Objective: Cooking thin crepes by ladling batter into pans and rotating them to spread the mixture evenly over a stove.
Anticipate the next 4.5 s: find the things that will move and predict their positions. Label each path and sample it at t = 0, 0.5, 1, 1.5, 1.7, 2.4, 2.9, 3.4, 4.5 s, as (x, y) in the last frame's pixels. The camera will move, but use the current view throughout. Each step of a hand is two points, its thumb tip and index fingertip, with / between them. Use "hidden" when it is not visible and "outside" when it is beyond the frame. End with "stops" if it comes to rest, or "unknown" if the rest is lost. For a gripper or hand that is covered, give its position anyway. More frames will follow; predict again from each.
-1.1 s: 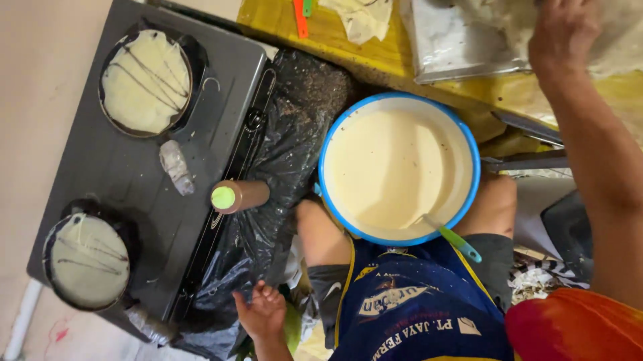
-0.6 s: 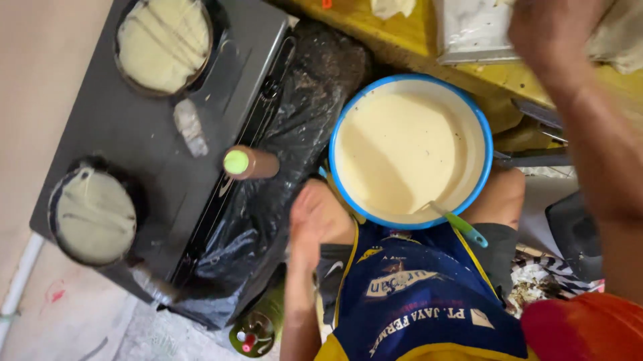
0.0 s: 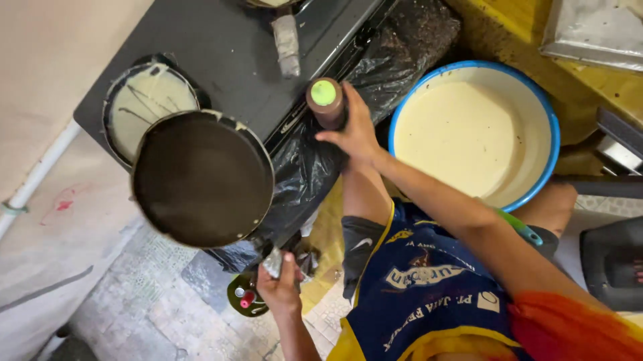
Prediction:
black crepe pan with wrapped handle: (203, 180) (390, 146) (479, 156) (359, 110) (265, 129) (454, 126) (510, 140) (454, 132) (459, 106)
brown squeeze bottle with green cap: (328, 104) (487, 163) (542, 170) (492, 97) (365, 87) (329, 94) stops
metal ladle with green handle: (514, 224) (514, 224) (514, 224) (514, 224) (514, 224) (514, 224) (514, 224) (492, 202) (531, 133)
left hand: (289, 252)/(287, 253) (375, 226)/(369, 241) (438, 220)/(429, 232) (377, 211)/(366, 209) (329, 228)/(325, 239) (414, 234)/(406, 238) (448, 224)/(438, 227) (417, 205)/(400, 209) (419, 157)/(411, 176)
right hand: (317, 135)/(343, 86) (447, 173)/(475, 134) (511, 201)/(547, 179) (473, 107)/(501, 74) (346, 114)/(367, 73) outside (570, 291)/(576, 298) (501, 210)/(500, 212) (590, 179)/(579, 156)

